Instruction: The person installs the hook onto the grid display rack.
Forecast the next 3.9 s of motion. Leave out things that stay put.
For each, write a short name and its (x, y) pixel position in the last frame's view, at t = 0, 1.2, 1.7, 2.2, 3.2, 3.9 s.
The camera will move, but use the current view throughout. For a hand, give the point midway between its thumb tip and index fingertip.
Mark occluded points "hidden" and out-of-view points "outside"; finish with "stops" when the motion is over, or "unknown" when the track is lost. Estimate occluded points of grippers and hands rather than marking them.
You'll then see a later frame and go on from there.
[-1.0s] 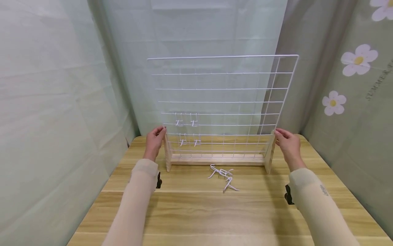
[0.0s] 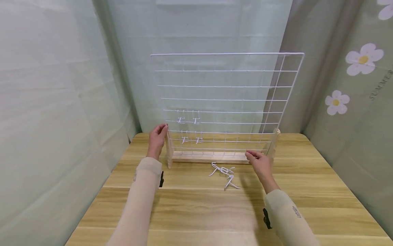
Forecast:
white wire hook: (227, 171) (227, 171) (228, 171) (234, 173) stops
right hand: (241, 152) (224, 169) (225, 169) (229, 169) stops

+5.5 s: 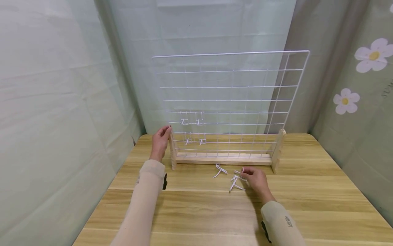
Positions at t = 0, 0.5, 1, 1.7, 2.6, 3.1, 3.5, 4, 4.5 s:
white wire hook: (241, 175) (241, 174) (245, 170) (250, 159) (262, 132) (270, 121) (270, 117) stops
right hand: (235, 174) (235, 175) (241, 170) (245, 159) (258, 131) (265, 121) (266, 117) (266, 116) (263, 119)

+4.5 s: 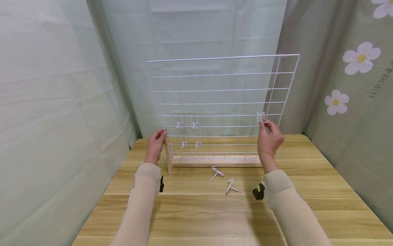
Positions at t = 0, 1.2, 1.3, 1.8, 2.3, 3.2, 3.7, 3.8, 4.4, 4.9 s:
right hand: (257, 120) (252, 131) (252, 133) (248, 140) (244, 145) (241, 154) (238, 159) (237, 161) (233, 170) (228, 179)

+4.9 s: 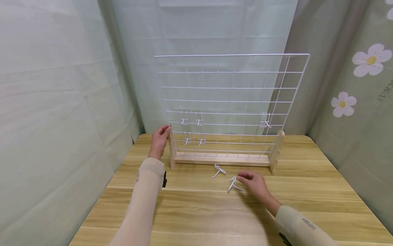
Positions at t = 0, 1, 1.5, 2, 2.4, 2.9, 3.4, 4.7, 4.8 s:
white wire hook: (233, 184) (233, 184) (233, 185) (233, 185) (233, 184) (232, 182) (232, 180) (238, 169) (238, 168)
right hand: (231, 177) (229, 185) (227, 187) (226, 187) (226, 187) (227, 185) (227, 182) (231, 169) (232, 168)

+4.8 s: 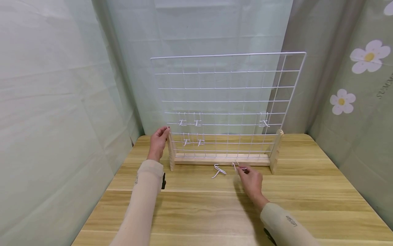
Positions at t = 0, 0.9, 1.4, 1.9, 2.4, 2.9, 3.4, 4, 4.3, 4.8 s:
white wire hook: (237, 168) (248, 152) (252, 139) (253, 129) (254, 120) (253, 117) (252, 119) stops
right hand: (231, 168) (241, 151) (246, 139) (247, 129) (248, 120) (247, 117) (246, 119) (244, 122) (244, 123) (240, 129)

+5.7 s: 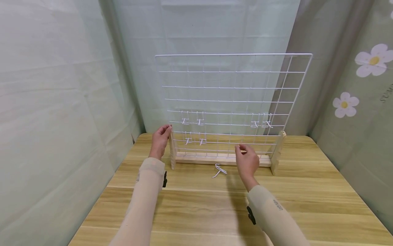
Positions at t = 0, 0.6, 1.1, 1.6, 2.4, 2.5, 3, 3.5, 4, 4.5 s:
right hand: (232, 146) (223, 160) (219, 168) (219, 170) (223, 170) (222, 171) (220, 171) (220, 172) (218, 172) (216, 174)

